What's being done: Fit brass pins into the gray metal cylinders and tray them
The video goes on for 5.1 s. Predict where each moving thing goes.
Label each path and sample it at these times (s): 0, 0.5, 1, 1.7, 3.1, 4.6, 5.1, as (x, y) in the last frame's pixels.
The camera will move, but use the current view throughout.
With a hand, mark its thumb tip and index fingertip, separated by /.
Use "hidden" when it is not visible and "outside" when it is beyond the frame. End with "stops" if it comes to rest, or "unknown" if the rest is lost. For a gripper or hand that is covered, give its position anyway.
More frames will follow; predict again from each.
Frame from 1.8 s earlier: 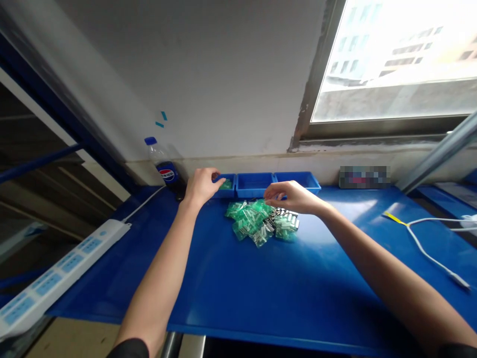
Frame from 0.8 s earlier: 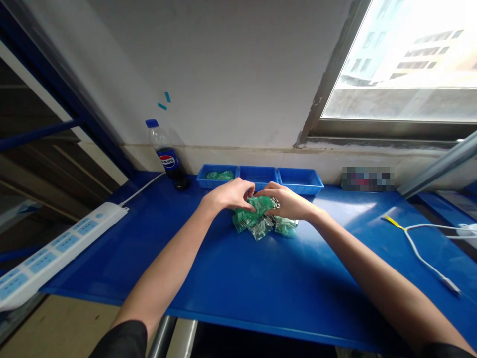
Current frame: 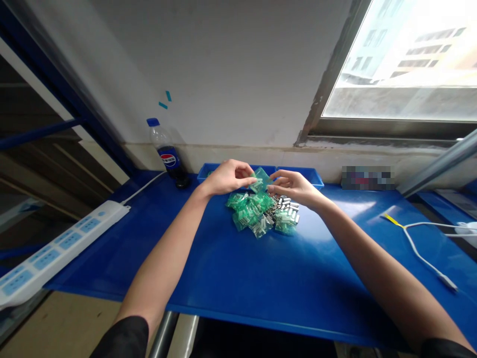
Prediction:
small green parts bag: (260, 181) (230, 173) hidden hidden hidden hidden hidden
small green parts bag: (262, 202) (262, 202) (266, 202) (263, 186) (261, 188) (231, 171) hidden
left hand: (259, 182)/(253, 182) (236, 170)/(233, 169) (252, 190)/(252, 185) (261, 191)/(258, 187) (260, 186)/(256, 188) (239, 175)/(241, 171) (248, 181)/(249, 182)
right hand: (268, 190)/(269, 184) (270, 195)/(267, 189) (268, 210)/(255, 196) (270, 186)/(266, 184) (267, 189)/(265, 184) (273, 177)/(274, 180) (273, 178)/(273, 180)

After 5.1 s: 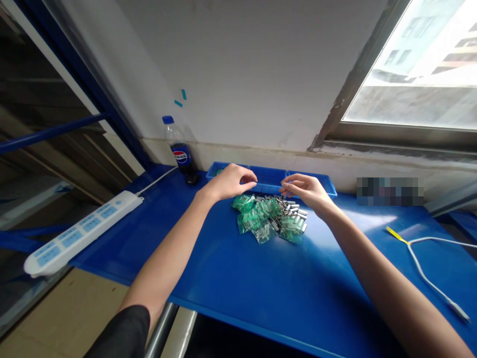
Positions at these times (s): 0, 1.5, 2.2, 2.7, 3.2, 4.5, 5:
small green parts bag: (242, 203) (250, 194) (270, 191) (273, 183) (263, 174) (230, 174) (230, 174)
left hand: (255, 184)/(257, 185) (252, 185)/(261, 185) (269, 186)/(271, 180) (270, 186)/(267, 179) (258, 173)/(256, 169) (255, 190)/(258, 188) (273, 200)/(271, 201)
right hand: (281, 183)/(282, 185) (282, 198)/(280, 197) (276, 196)/(278, 196) (280, 188)/(279, 187) (282, 184)/(282, 187) (272, 222)/(263, 203) (276, 209)/(278, 203)

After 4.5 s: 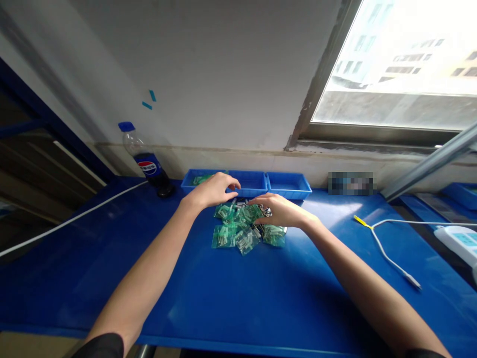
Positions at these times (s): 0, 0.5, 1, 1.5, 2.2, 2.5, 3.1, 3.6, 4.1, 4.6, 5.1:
small green parts bag: (253, 212) (257, 203) (255, 194) (215, 178) (207, 181) (207, 181) hidden hidden hidden hidden hidden
small green parts bag: (274, 236) (274, 236) (274, 236) (274, 236) (274, 236) (274, 236) (278, 234) (281, 225) (282, 216) (281, 210) (276, 213)
left hand: (237, 194)/(240, 190) (254, 202)/(253, 203) (247, 194)/(245, 195) (213, 176)/(215, 172) (245, 197)/(251, 193) (261, 214)/(262, 216) (268, 222)/(266, 226) (268, 219)/(270, 222) (276, 214)/(270, 213) (277, 212)/(272, 201) (271, 212)/(268, 204)
right hand: (255, 223)/(246, 205) (258, 210)/(260, 204) (261, 207)/(267, 203) (264, 202)/(266, 201) (269, 222)/(274, 213) (274, 240)/(278, 221) (273, 242)/(278, 225) (277, 228)/(282, 222) (279, 216)/(279, 216) (281, 213)/(281, 210) (279, 211)/(279, 218)

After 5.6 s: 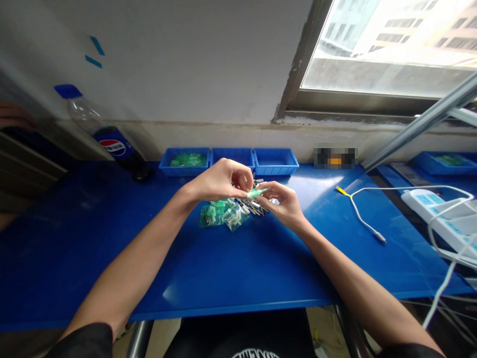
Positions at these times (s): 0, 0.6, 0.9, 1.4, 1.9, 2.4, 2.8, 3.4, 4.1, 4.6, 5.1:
small green parts bag: (255, 193) (253, 181) (215, 152) (204, 159) (196, 160) (182, 157) (182, 157) hidden hidden hidden hidden
small green parts bag: hidden hidden (206, 192) (206, 192) (206, 192) (206, 192) (206, 192) (206, 192) (206, 192) (206, 192) (215, 196)
left hand: (251, 198)/(249, 193) (249, 182)/(249, 178) (216, 155)/(214, 153) (201, 165)/(206, 161) (200, 168)/(202, 164) (225, 176)/(230, 171) (231, 188)/(236, 182) (228, 190)/(234, 183) (229, 191)/(235, 185) (215, 192)/(225, 185) (211, 195)/(222, 184)
right hand: (255, 199)/(257, 192) (261, 190)/(264, 187) (262, 186)/(261, 190) (257, 181)/(258, 185) (236, 174)/(233, 175) (254, 180)/(251, 182) (261, 183)/(258, 184) stops

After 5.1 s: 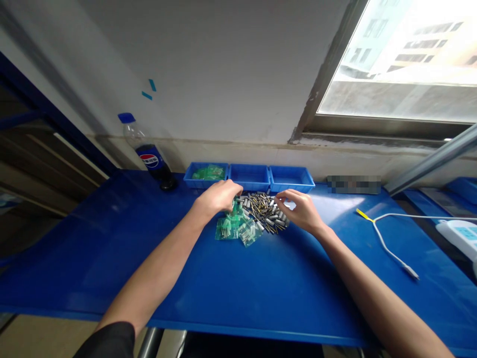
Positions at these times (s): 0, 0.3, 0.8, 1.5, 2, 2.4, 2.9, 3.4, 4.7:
small green parts bag: (235, 210) (233, 208) (234, 208) (248, 194) (215, 172) (211, 172) (205, 172) hidden hidden
small green parts bag: (240, 220) (240, 220) (240, 220) (240, 220) (240, 220) (240, 220) (240, 199) (223, 172) (208, 173)
small green parts bag: (227, 229) (227, 229) (227, 229) (227, 229) (227, 229) (227, 229) (227, 229) (227, 229) (229, 217)
left hand: (228, 208)/(239, 197) (225, 202)/(238, 198) (223, 209)/(233, 201) (250, 194)/(253, 181) (209, 170)/(216, 169) (226, 179)/(229, 178) (236, 201)/(237, 198) (224, 174)/(219, 174) (230, 216)/(229, 211)
right hand: (278, 200)/(276, 202) (277, 202)/(275, 203) (274, 203)/(272, 204) (257, 198)/(256, 200) (256, 183)/(256, 188) (242, 210)/(241, 201) (240, 200)/(246, 199) (249, 188)/(251, 189) (252, 208)/(250, 204)

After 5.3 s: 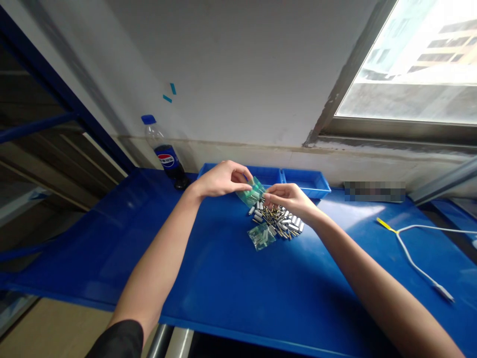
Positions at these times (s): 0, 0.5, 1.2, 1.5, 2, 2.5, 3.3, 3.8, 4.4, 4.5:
small green parts bag: (252, 192) (224, 172) hidden hidden hidden hidden hidden hidden hidden hidden
small green parts bag: (262, 236) (260, 234) (258, 196) (255, 183) (223, 173) stops
gray metal cylinder: hidden hidden hidden hidden hidden hidden (271, 199) (273, 182) (273, 175) (273, 175)
left hand: (253, 189)/(251, 184) (217, 176)/(216, 174) (257, 195)/(261, 186) (250, 187)/(254, 174) (211, 180)/(217, 174) (248, 189)/(250, 189) (257, 209)/(257, 208) (266, 197)/(261, 194) (269, 196)/(264, 200) (268, 196)/(263, 199)
right hand: (264, 197)/(264, 200) (261, 247)/(251, 225) (260, 195)/(258, 194) (264, 186)/(264, 183) (269, 185)/(268, 185) (271, 191)/(270, 190) (272, 203)/(268, 201) (276, 182)/(274, 181) (316, 172)/(314, 170) (336, 176)/(337, 175)

